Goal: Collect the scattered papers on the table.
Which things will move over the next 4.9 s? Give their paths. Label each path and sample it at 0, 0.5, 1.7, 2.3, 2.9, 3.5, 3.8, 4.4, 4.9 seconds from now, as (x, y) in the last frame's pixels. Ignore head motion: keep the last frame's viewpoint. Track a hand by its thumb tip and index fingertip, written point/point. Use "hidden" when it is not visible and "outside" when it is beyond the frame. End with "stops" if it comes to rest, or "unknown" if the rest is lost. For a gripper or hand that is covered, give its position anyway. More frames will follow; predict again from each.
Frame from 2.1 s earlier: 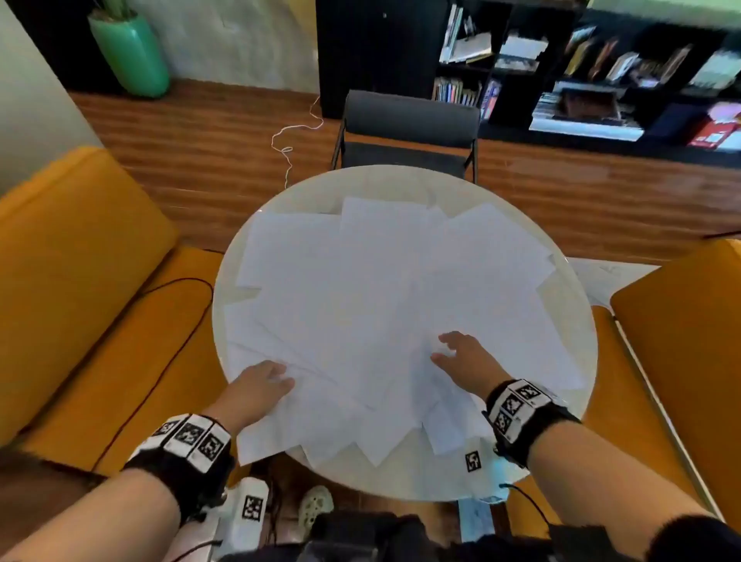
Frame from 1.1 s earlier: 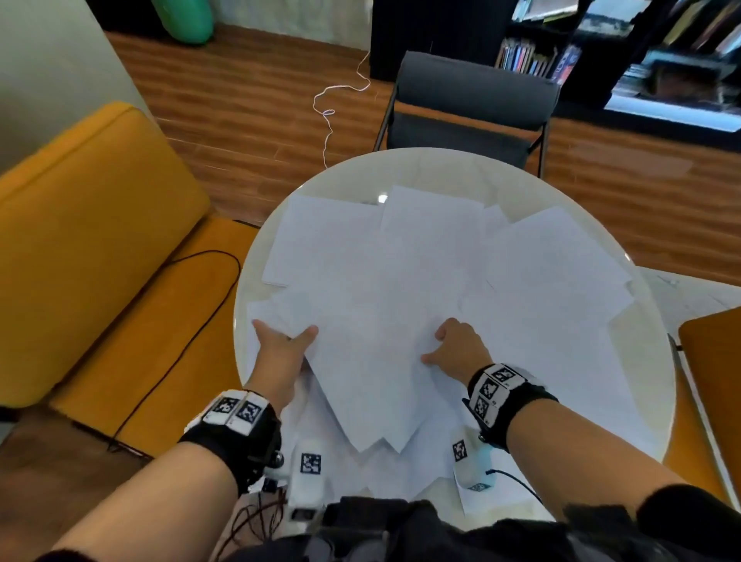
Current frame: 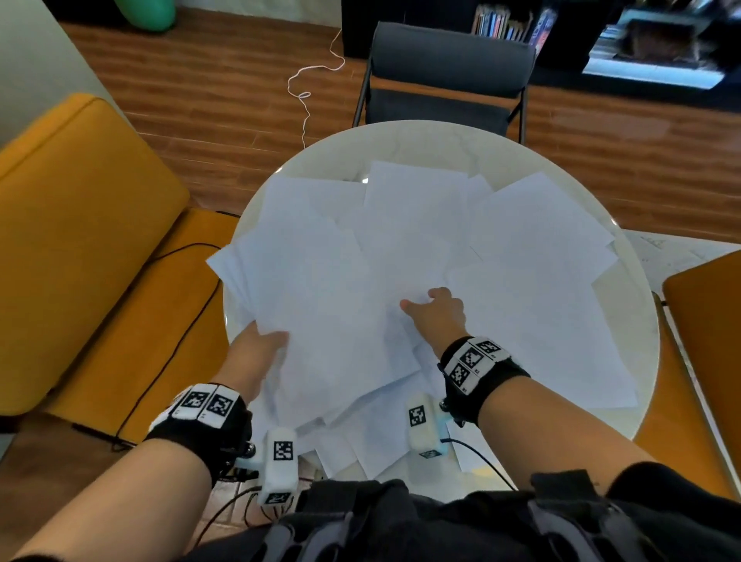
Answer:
stack of white papers: (318, 319) (302, 332) (315, 327) (343, 345) (355, 356) (344, 360) (370, 338) (404, 340) (341, 337)
white paper sheet: (411, 278) (404, 285) (356, 274) hidden hidden hidden hidden hidden hidden
white paper sheet: (556, 342) (556, 342) (556, 342) (556, 342) (547, 342) (452, 332) (395, 318) (417, 326) hidden
left hand: (285, 335)/(284, 322) (238, 337)/(242, 331) (264, 313)/(266, 308) (309, 340)/(310, 334) (305, 346)/(301, 337) (306, 346)/(304, 336) (336, 323)/(334, 308) (365, 323)/(366, 302) (297, 324)/(293, 310)
right hand: (404, 301)/(430, 293) (423, 284)/(457, 244) (411, 283)/(399, 278) (405, 315)/(412, 304) (483, 338)/(525, 320) (463, 311)/(469, 308) (461, 279)/(446, 273) (458, 269)/(443, 266) (516, 338)/(570, 338)

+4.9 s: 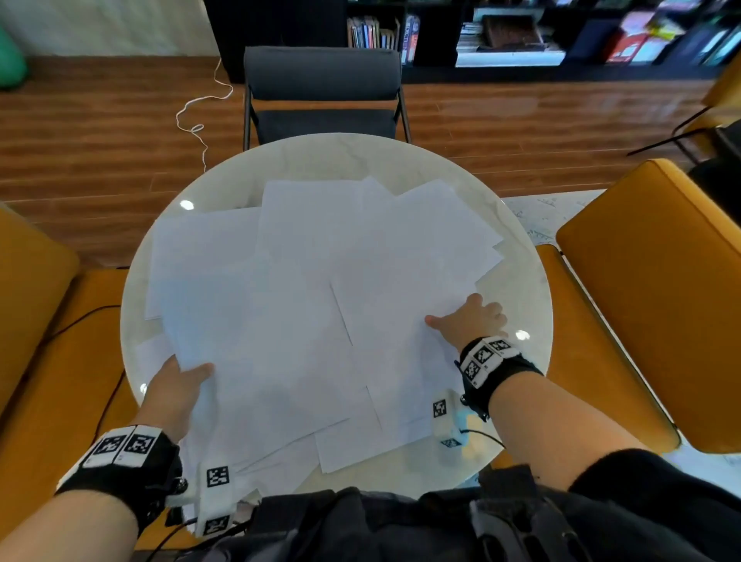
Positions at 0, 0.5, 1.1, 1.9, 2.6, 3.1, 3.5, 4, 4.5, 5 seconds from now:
stack of white papers: (266, 365) (259, 378) (289, 383) (293, 375) (288, 372) (283, 371) (289, 375) (306, 386) (289, 368) (221, 394)
white paper sheet: (405, 330) (405, 329) (407, 262) hidden hidden hidden hidden hidden hidden hidden
white paper sheet: (440, 229) (440, 229) (440, 229) (440, 229) (425, 231) (437, 228) (450, 239) (350, 265) (307, 331) hidden
left hand: (211, 365)/(206, 352) (216, 381)/(219, 367) (242, 373)/(241, 356) (250, 373)/(246, 357) (250, 372)/(247, 359) (247, 374)/(244, 361) (246, 375)/(240, 363) (252, 345)/(259, 350) (248, 366)/(240, 352) (181, 392)/(178, 377)
right hand: (428, 318)/(475, 306) (426, 337)/(480, 308) (454, 280)/(460, 292) (423, 295)/(449, 293) (421, 258)/(427, 272) (440, 269)/(440, 271) (467, 265)/(481, 275) (401, 288)/(407, 287) (337, 311)/(354, 295) (309, 284)/(353, 241)

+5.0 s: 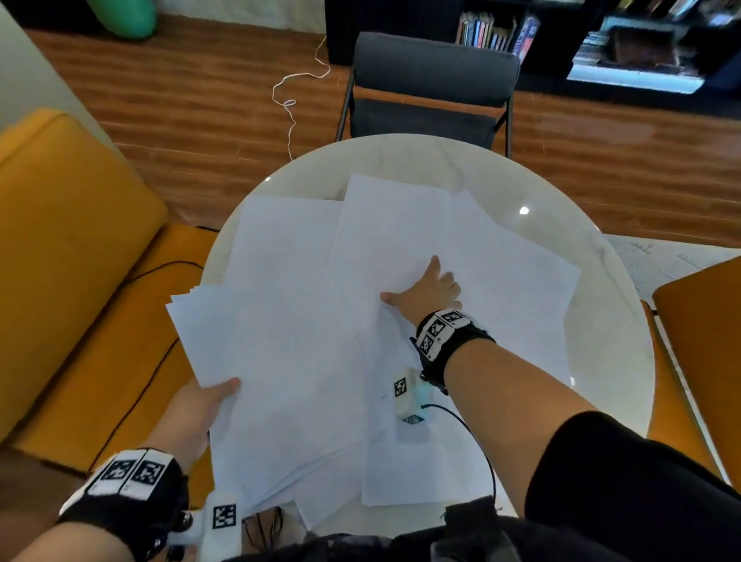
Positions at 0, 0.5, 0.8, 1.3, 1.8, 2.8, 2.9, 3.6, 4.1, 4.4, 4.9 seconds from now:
stack of white papers: (278, 388) (283, 382) (288, 381) (287, 396) (228, 365) (84, 412) (84, 411) (218, 414) (233, 391) (226, 389) (241, 405)
white paper sheet: (394, 243) (385, 241) (427, 193) (315, 319) hidden hidden hidden hidden hidden hidden hidden
white paper sheet: hidden hidden hidden hidden hidden (282, 372) (288, 357) (237, 350) (271, 382) hidden hidden
left hand: (243, 378)/(241, 360) (241, 379)/(240, 363) (243, 378)/(242, 366) (232, 348)/(246, 347) (178, 384)/(178, 365) (39, 454)/(42, 438) (36, 454)/(42, 439) (184, 397)/(195, 383) (191, 411)/(197, 391) (172, 413)/(178, 395) (209, 406)/(209, 388)
right hand: (384, 296)/(439, 260) (426, 277)/(422, 284) (448, 260)/(448, 256) (380, 350)/(383, 344) (374, 355)/(387, 344) (269, 455)/(257, 404) (286, 427)/(272, 385) (264, 416)/(228, 387) (234, 456)/(239, 399) (329, 357)/(371, 309) (281, 403)/(296, 341)

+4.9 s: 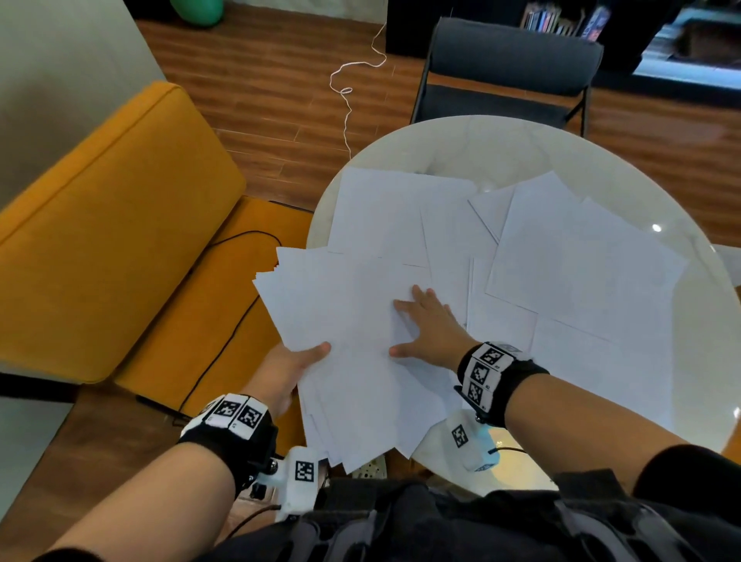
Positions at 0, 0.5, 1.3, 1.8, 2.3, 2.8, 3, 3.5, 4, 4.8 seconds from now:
stack of white papers: (353, 348) (340, 351) (344, 354) (331, 354) (326, 365) (328, 357) (340, 367) (345, 356) (303, 353) (322, 353)
white paper sheet: (382, 218) (382, 218) (382, 218) (382, 218) (367, 207) (359, 199) (315, 250) (347, 338) hidden hidden
white paper sheet: hidden hidden hidden hidden hidden hidden (395, 226) (395, 226) (395, 226) (396, 247)
left hand: (331, 344)/(322, 331) (304, 361)/(305, 347) (305, 352)/(309, 342) (296, 356)/(301, 347) (286, 363)/(287, 356) (288, 357)/(291, 354) (290, 324)/(299, 340) (304, 351)/(309, 344) (257, 358)/(260, 350) (276, 354)/(275, 342)
right hand: (389, 350)/(398, 297) (393, 306)/(407, 279) (398, 275)/(404, 236) (382, 275)/(390, 239) (390, 269)/(392, 265) (405, 232)/(389, 229) (389, 285)/(372, 295) (402, 325)/(393, 336) (407, 330)/(410, 272) (420, 278)/(409, 260)

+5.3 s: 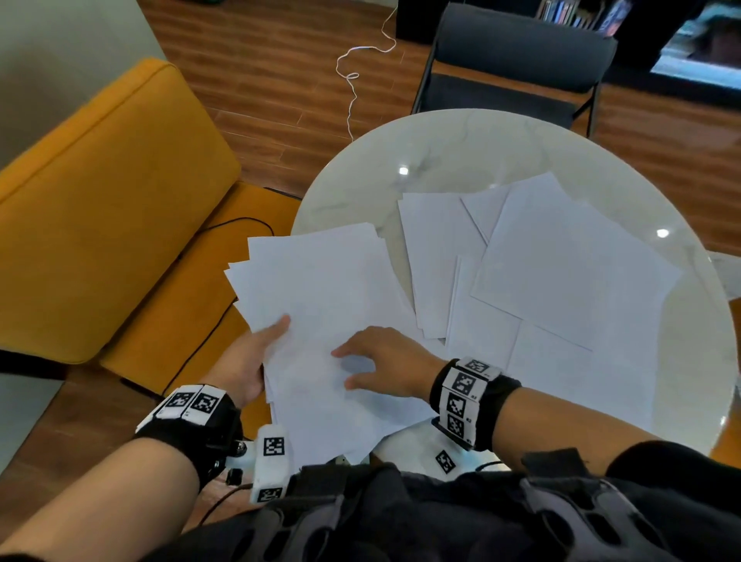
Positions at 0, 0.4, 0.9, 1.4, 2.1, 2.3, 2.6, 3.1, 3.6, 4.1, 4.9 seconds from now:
stack of white papers: (330, 336) (329, 333) (327, 333) (329, 329) (357, 342) (373, 325) (364, 312) (383, 277) (427, 341) (438, 338) (445, 334)
white paper sheet: (434, 255) (434, 255) (434, 255) (440, 249) (410, 289) (382, 314) hidden hidden hidden hidden hidden
white paper sheet: (538, 261) (538, 261) (538, 261) (538, 261) (538, 261) (538, 261) (538, 261) (538, 261) (542, 247) (528, 234) (430, 310)
left hand: (284, 313)/(296, 312) (290, 333)/(290, 317) (290, 337)/(293, 323) (296, 335)/(294, 317) (315, 304)/(327, 308) (341, 311)/(345, 304) (334, 315)/(335, 292) (354, 284)/(348, 261) (388, 348)/(388, 321) (390, 313)/(386, 311) (425, 305)/(395, 298)
right hand: (343, 380)/(334, 349) (411, 345)/(435, 290) (422, 330)/(432, 294) (433, 321)/(430, 280) (402, 322)/(387, 307) (365, 371)/(352, 358) (430, 338)/(425, 330) (576, 313)/(630, 313) (578, 311)/(608, 312) (575, 298)/(572, 290) (507, 348)/(510, 345)

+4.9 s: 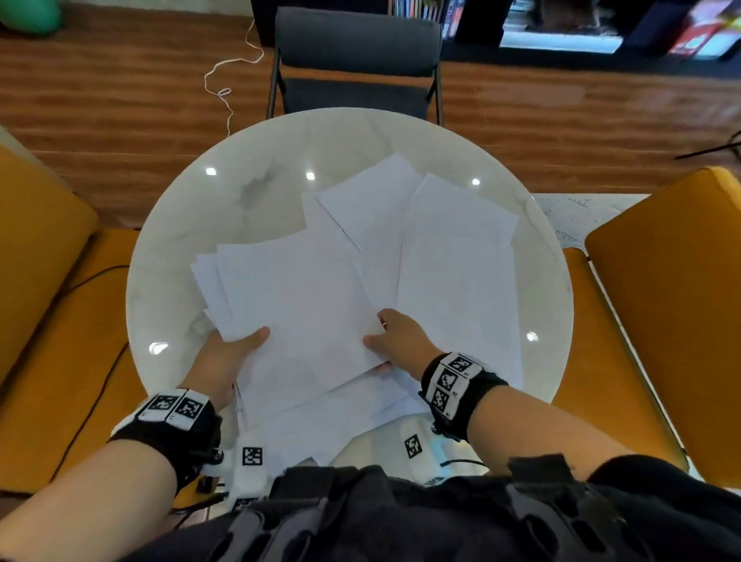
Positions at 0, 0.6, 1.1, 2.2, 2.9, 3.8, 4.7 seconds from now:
stack of white papers: (307, 342) (298, 333) (299, 335) (283, 343) (285, 345) (280, 342) (277, 349)
white paper sheet: (461, 304) (457, 311) (476, 257) (289, 333) hidden hidden hidden
white paper sheet: (461, 214) (461, 214) hidden (452, 252) (440, 173) (301, 323) hidden
white paper sheet: (344, 331) (344, 331) (344, 331) (344, 331) (344, 331) (344, 331) (384, 291)
left hand: (269, 320)/(253, 318) (260, 337)/(254, 324) (258, 341)/(256, 330) (234, 345)/(220, 324) (234, 348)/(223, 324) (241, 355)/(226, 330) (235, 359)/(220, 333)
right hand: (366, 339)/(371, 334) (470, 338)/(527, 335) (506, 297)/(516, 294) (452, 299)/(504, 304) (465, 243)/(469, 239) (348, 336)/(375, 339) (454, 300)/(453, 299)

